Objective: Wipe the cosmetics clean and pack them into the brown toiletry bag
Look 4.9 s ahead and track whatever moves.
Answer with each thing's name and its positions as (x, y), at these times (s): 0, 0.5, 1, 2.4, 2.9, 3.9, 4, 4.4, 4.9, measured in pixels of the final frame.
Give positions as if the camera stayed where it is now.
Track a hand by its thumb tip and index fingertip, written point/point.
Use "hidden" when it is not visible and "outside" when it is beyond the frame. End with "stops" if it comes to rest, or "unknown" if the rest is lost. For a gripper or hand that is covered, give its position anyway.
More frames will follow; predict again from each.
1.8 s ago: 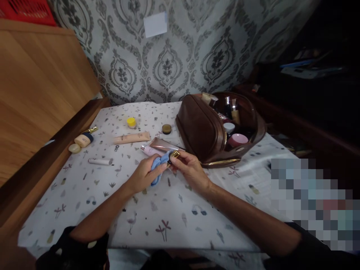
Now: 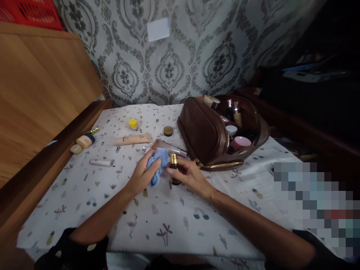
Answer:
blue cleaning cloth: (157, 163) (156, 170) (155, 169) (162, 173) (214, 132) (209, 140) (207, 140) (210, 138) (214, 137)
amber bottle with gold cap: (174, 170) (171, 173) (170, 173) (186, 171) (301, 145) (211, 126) hidden hidden hidden
left hand: (162, 158)/(164, 156) (165, 163)/(165, 164) (165, 162)/(161, 166) (173, 160)/(169, 163) (216, 140)/(236, 132) (198, 143)/(229, 133) (196, 144)/(228, 134) (198, 142)/(231, 131) (204, 140)/(235, 130)
right hand: (165, 170)/(167, 172) (161, 181)/(168, 177) (165, 177)/(176, 176) (180, 182)/(181, 174) (309, 151)/(304, 133) (216, 127)/(208, 126) (214, 130)/(207, 131) (218, 134)/(212, 135) (225, 127)/(219, 128)

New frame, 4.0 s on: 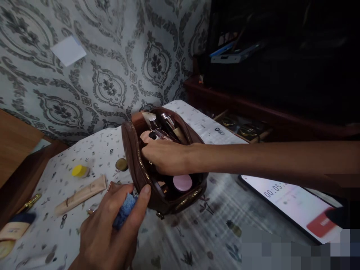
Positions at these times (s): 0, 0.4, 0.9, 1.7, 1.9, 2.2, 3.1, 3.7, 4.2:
blue cleaning cloth: (125, 210) (125, 209) (129, 205) hidden hidden hidden (50, 219) (69, 228) (67, 221)
gold lipstick tube: (30, 202) (30, 202) (30, 202) (30, 202) hidden hidden hidden hidden (81, 231)
left hand: (122, 209)/(147, 192) (121, 209)/(147, 190) (125, 206)/(151, 186) (46, 203)/(47, 198) (34, 204)/(28, 200) unknown
right hand: (154, 162)/(148, 164) (159, 166)/(155, 168) (160, 158)/(155, 161) outside outside outside outside outside outside/(106, 259)

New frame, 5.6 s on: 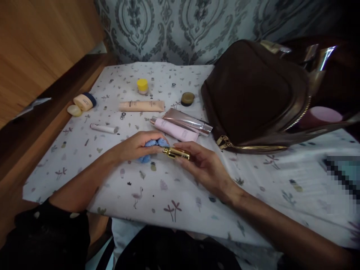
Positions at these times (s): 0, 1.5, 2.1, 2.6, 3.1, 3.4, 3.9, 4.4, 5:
blue cleaning cloth: (151, 148) (152, 152) (156, 144) (171, 141) (163, 133) (162, 133) (163, 140) (161, 141) (165, 149)
gold lipstick tube: (176, 153) (179, 146) (182, 144) (191, 137) (194, 137) (184, 142) (185, 145) (186, 154) (183, 149)
left hand: (166, 149)/(165, 150) (170, 143)/(168, 143) (167, 136)/(167, 123) (174, 150)/(178, 119) (167, 130)/(162, 129) (167, 127)/(163, 128) (173, 142)/(163, 128) (169, 143)/(168, 132) (179, 148)/(187, 138)
right hand: (176, 158)/(172, 148) (178, 156)/(184, 145) (183, 151)/(180, 154) (191, 144)/(182, 145) (192, 144)/(186, 147) (184, 149)/(181, 154) (181, 154)/(184, 160) (182, 159)/(180, 166) (181, 157)/(179, 157)

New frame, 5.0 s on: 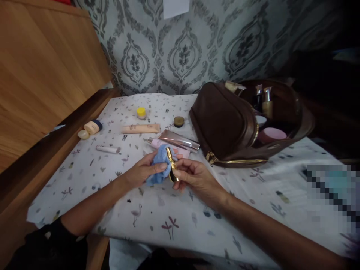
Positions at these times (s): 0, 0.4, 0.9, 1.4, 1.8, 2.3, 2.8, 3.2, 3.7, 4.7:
blue cleaning cloth: (160, 165) (165, 160) (159, 161) (160, 161) (156, 162) (158, 162) (165, 166) (242, 155) (242, 123) hidden
gold lipstick tube: (172, 164) (173, 169) (173, 169) (183, 160) (175, 162) (180, 152) (193, 154) outside (352, 74) hidden
left hand: (169, 163)/(177, 155) (173, 160)/(167, 166) (168, 152)/(165, 158) (170, 157)/(168, 160) (168, 156)/(164, 156) (172, 161)/(170, 146) (176, 149)/(168, 164) (268, 121)/(225, 150) (246, 131)/(266, 122) (233, 134)/(268, 122)
right hand: (172, 171)/(173, 172) (167, 175)/(174, 174) (173, 173)/(172, 159) (181, 163)/(181, 157) (183, 159)/(180, 157) (188, 153)/(185, 149) (200, 157)/(194, 152) outside outside/(340, 69) (246, 103)/(238, 106)

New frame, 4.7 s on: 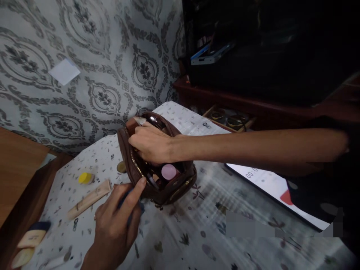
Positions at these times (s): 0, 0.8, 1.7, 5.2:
brown toiletry bag: (157, 159) (157, 160) (157, 161) (152, 163)
left hand: (133, 199)/(145, 180) (133, 200)/(144, 179) (133, 198)/(145, 179) outside

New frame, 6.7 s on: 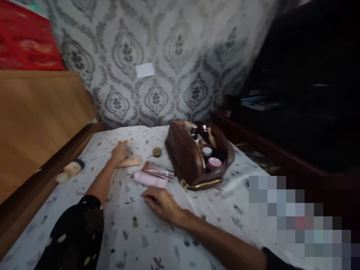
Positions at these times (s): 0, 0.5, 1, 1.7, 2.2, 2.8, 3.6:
blue cleaning cloth: (140, 181) (141, 179) (144, 195) (142, 194) (141, 196) (142, 196) (142, 191)
small jar with yellow lid: (133, 156) (145, 172) (153, 191) (151, 192) (151, 191) (153, 190) (151, 195)
left hand: (129, 148)/(129, 142) (147, 174)/(149, 164) (147, 182)/(151, 186) (147, 183)/(151, 185) (150, 188)/(156, 185) (148, 186)/(154, 183) (147, 181)/(153, 180)
right hand: (148, 200)/(141, 199) (147, 196)/(148, 172) (145, 204)/(144, 184) (151, 197)/(147, 189) (152, 192)/(150, 188) (154, 185)/(151, 187) (152, 192)/(147, 192)

